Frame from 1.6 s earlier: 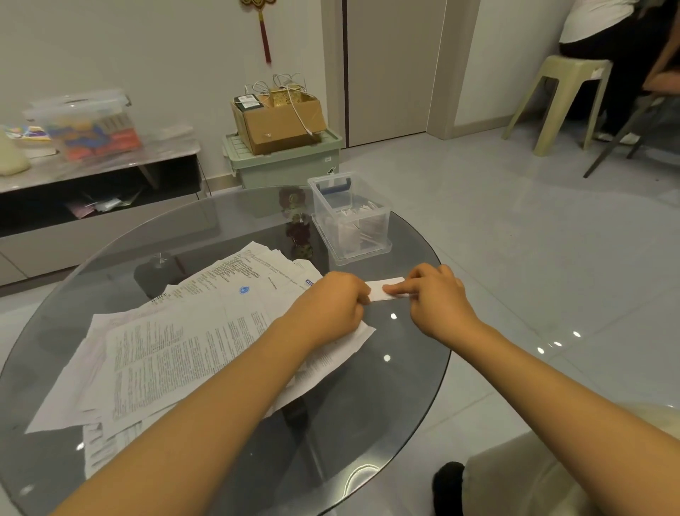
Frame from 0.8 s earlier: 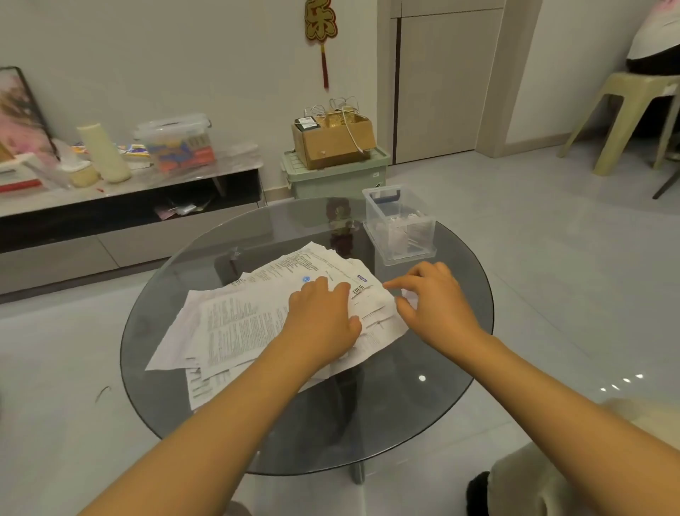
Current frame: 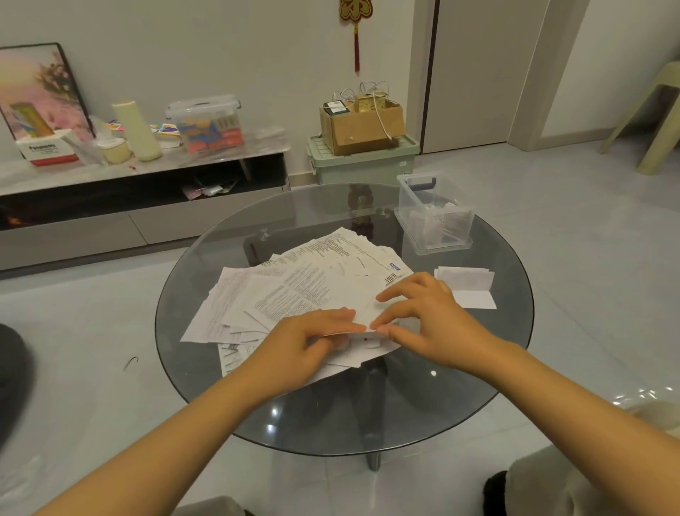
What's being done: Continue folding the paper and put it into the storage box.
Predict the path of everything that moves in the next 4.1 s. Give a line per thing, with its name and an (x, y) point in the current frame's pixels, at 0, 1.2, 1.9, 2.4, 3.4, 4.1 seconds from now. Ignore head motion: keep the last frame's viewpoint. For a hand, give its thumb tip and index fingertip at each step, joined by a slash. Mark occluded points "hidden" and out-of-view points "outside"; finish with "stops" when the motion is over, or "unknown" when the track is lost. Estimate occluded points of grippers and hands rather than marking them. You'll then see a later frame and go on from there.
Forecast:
printed leaflet with blue logo: (313, 298) (332, 323) (350, 325) (359, 324) (352, 351) (353, 348)
left hand: (336, 332)/(370, 325) (318, 336)/(283, 273) (347, 345)/(348, 338) (351, 331)/(337, 307) (346, 362)/(350, 333) (343, 382)/(355, 343)
right hand: (374, 324)/(364, 321) (362, 325)/(366, 272) (365, 356)/(360, 317) (354, 332)/(377, 314) (347, 352)/(342, 322) (354, 368)/(350, 353)

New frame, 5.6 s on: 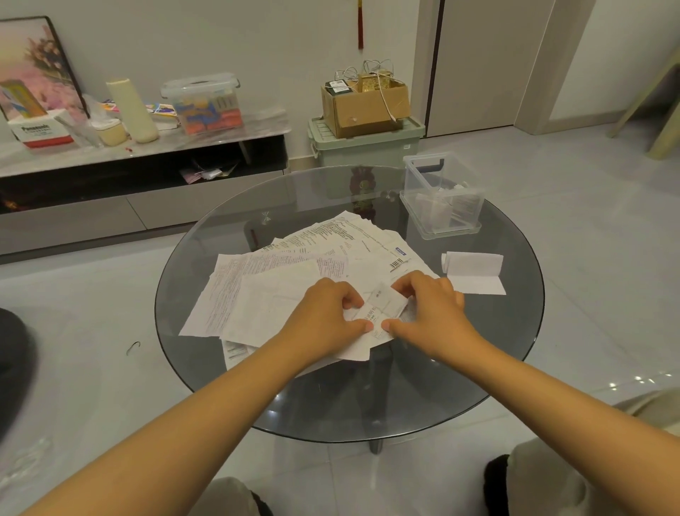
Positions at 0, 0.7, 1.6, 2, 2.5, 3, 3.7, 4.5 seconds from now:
folded white paper slip: (475, 272) (475, 272) (452, 267) (447, 261) (449, 271) (460, 258) (430, 212) (480, 157)
printed leaflet with blue logo: (380, 312) (478, 286) (479, 261) (469, 260) (460, 261) (463, 254) (448, 200) (482, 152)
left hand: (375, 319)/(366, 300) (458, 276)/(467, 257) (452, 259)/(460, 240) (457, 265)/(461, 269) (459, 279)/(449, 262) (448, 258)/(452, 255) (434, 207)/(431, 204) (461, 186)/(472, 182)
right hand: (380, 315)/(391, 286) (483, 274)/(491, 275) (490, 249)/(495, 253) (474, 247)/(478, 257) (459, 261)/(466, 240) (457, 260)/(473, 257) (448, 208)/(442, 210) (494, 152)/(490, 159)

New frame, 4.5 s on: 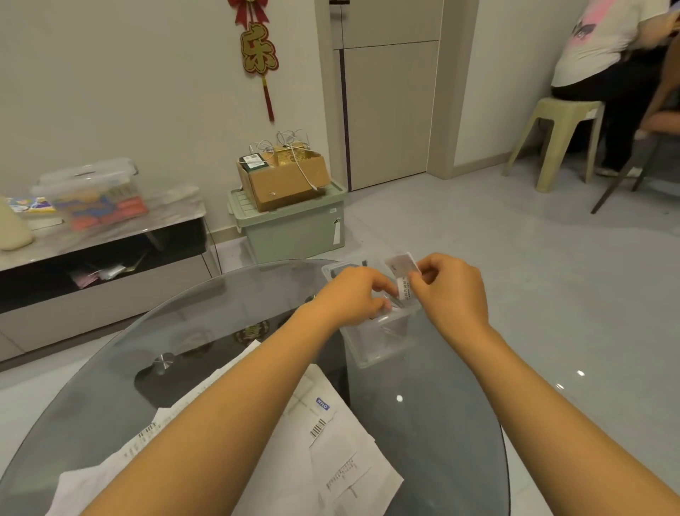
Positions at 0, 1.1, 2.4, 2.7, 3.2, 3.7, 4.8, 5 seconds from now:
plain white paper sheet: outside outside outside outside outside outside (257, 477) (271, 513)
left hand: (389, 303)/(400, 295) (379, 306)/(397, 306) (370, 282)/(392, 277) (340, 298)/(364, 289) (286, 486)/(301, 450) outside/(263, 472) (209, 478)/(215, 479) (220, 504)/(221, 503)
right hand: (417, 269)/(414, 274) (409, 276)/(409, 277) (403, 276)/(394, 274) (373, 295)/(361, 288) (317, 460)/(303, 439) outside/(269, 487) (290, 462)/(277, 456) outside/(262, 508)

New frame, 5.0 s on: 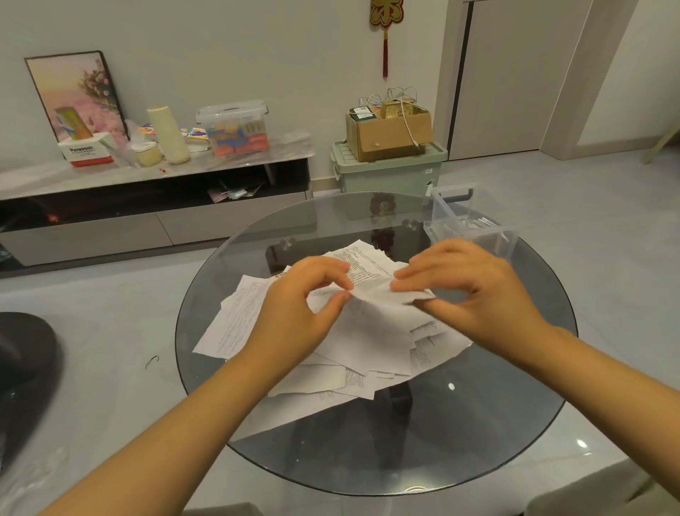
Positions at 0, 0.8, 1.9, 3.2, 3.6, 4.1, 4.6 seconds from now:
plain white paper sheet: (388, 294) (371, 347) (372, 355) (388, 370) (389, 369) (372, 353) (379, 354)
left hand: (348, 291)/(352, 285) (348, 353)/(339, 365) (367, 353)/(366, 354) (388, 397)/(389, 366) (392, 380)/(388, 374) (382, 364)/(379, 340) (379, 369)/(379, 341)
right hand: (398, 287)/(387, 280) (371, 350)/(372, 301) (382, 349)/(381, 353) (401, 393)/(393, 382) (388, 355)/(389, 364) (374, 361)/(379, 340) (389, 369)/(384, 333)

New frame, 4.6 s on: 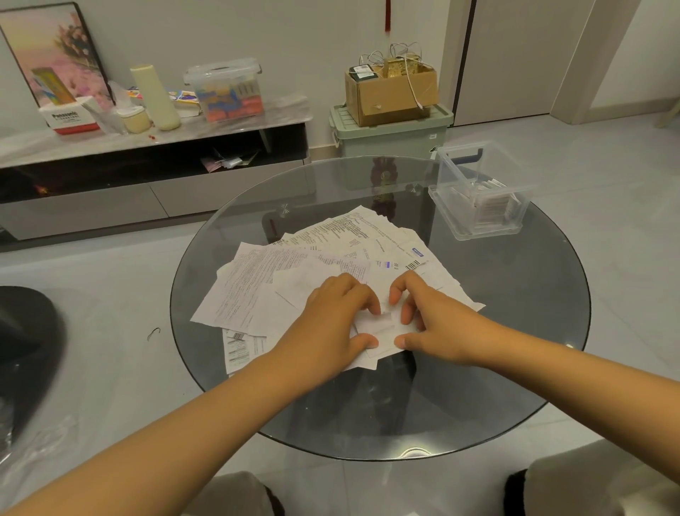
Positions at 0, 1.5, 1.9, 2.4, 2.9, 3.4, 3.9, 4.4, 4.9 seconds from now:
plain white paper sheet: (380, 322) (489, 167) (530, 156) (510, 172) (504, 186) (502, 189) (497, 191) (492, 195) (485, 193)
left hand: (382, 336)/(382, 308) (482, 169)/(477, 153) (493, 164)/(504, 167) (492, 177)/(493, 198) (488, 160)/(503, 172) (491, 191)/(497, 189) (494, 178)/(501, 181) (487, 182)/(476, 189) (478, 187)/(468, 197)
right hand: (391, 337)/(387, 300) (506, 155)/(499, 159) (544, 145)/(541, 155) (520, 164)/(518, 171) (521, 177)/(510, 176) (518, 178)/(503, 181) (495, 185)/(506, 193) (495, 192)/(509, 188) (494, 179)/(507, 182)

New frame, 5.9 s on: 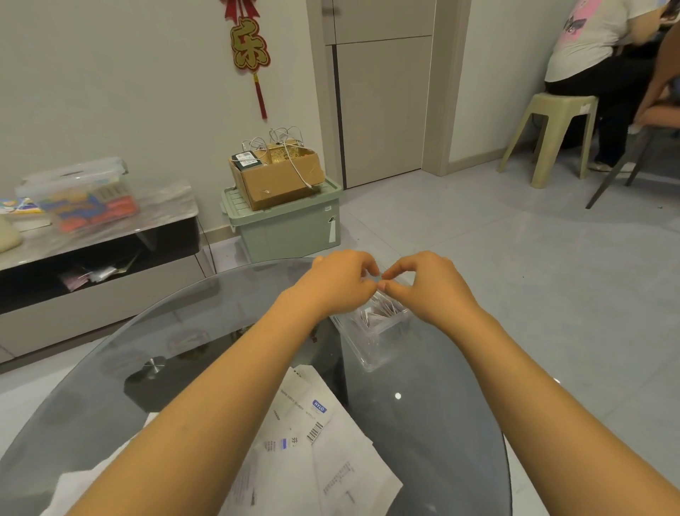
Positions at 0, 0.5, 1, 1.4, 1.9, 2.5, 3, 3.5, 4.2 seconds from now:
small white leaflet printed on one side: hidden outside outside outside (254, 501) (286, 510) outside outside outside
left hand: (373, 280)/(379, 274) (293, 442)/(309, 411) outside/(258, 497) outside/(256, 501) outside outside/(272, 480) outside outside/(230, 502) outside/(258, 508)
right hand: (377, 278)/(381, 273) (311, 416)/(308, 397) outside/(273, 503) outside (296, 498)/(295, 476) outside/(296, 514) outside outside/(286, 508) outside/(247, 505)

